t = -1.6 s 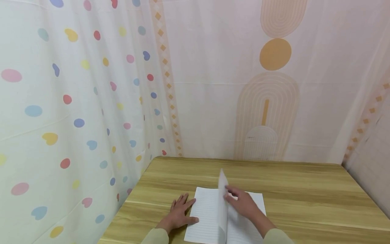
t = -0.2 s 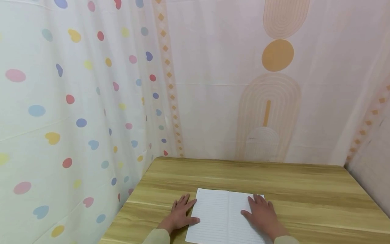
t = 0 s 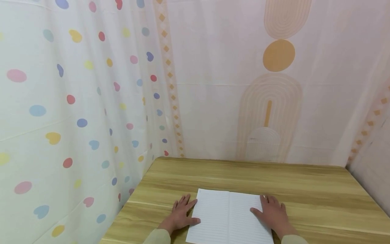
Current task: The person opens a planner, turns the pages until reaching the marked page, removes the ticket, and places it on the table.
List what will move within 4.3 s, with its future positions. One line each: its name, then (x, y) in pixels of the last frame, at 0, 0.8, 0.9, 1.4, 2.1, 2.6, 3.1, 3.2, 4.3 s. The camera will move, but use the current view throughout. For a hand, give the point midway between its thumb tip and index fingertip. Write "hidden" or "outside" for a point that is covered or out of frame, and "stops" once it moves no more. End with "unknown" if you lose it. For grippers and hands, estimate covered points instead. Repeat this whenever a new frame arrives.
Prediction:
right hand: (245, 201) (248, 201) (247, 201) (245, 198) (234, 175) (213, 203) (210, 218) (213, 216) (248, 201)

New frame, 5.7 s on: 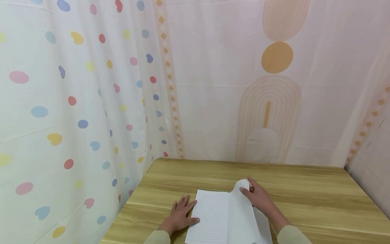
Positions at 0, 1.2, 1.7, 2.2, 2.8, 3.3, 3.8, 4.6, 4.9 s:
pale yellow paper ticket: hidden (242, 216) (242, 216) (243, 217) (244, 217) (255, 216) (283, 215) (299, 217) (299, 215)
right hand: (235, 181) (211, 219) (223, 205) (239, 200) (238, 203) (248, 196) (272, 196) (291, 199) (289, 196)

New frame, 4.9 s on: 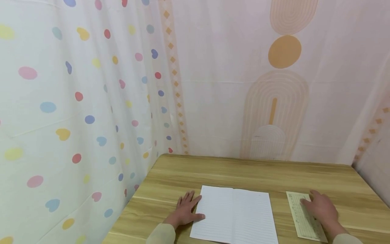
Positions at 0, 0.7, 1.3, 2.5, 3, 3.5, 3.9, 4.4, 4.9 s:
lined planner with light blue cover: (233, 216) (233, 216) (234, 216) (233, 216) (233, 215) (234, 215) (234, 215) (246, 216) hidden
left hand: (194, 204) (194, 197) (194, 199) (191, 197) (195, 196) (192, 197) (197, 187) (219, 188) unknown
right hand: (295, 194) (260, 196) (254, 211) (255, 213) stops

